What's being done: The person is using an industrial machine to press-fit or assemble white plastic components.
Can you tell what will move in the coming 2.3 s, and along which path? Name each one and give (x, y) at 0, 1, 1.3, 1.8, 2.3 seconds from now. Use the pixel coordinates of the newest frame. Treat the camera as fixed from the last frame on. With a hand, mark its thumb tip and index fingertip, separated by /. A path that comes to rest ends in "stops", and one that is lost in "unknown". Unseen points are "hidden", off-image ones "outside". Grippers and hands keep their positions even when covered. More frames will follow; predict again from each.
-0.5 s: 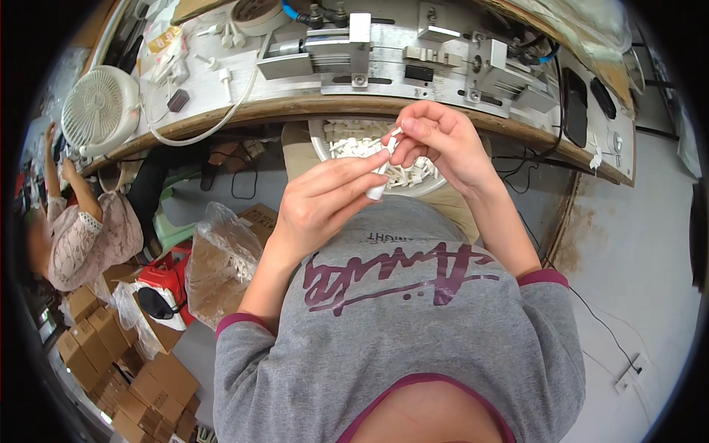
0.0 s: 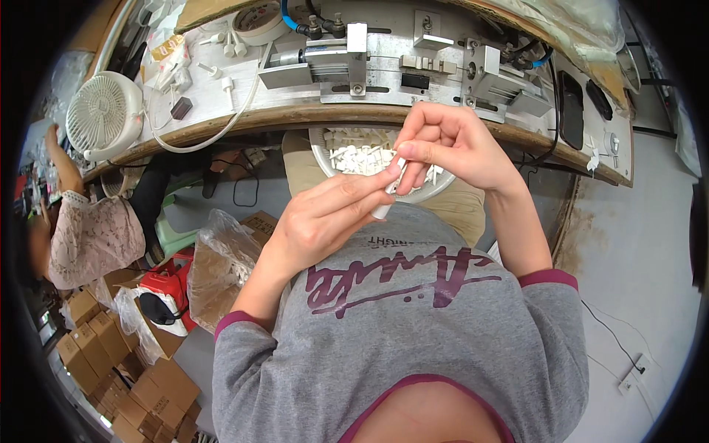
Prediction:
white plastic cap with stem: (391, 185) (419, 58) (417, 55) hidden hidden
white plastic cap with stem: hidden outside outside (417, 63) (418, 53)
left hand: (379, 217)/(384, 192) (412, 105)/(416, 87) (415, 107)/(417, 88) outside outside
right hand: (403, 142)/(403, 147) outside (460, 12)/outside (426, 113)/(425, 98) (414, 104)/(422, 86)

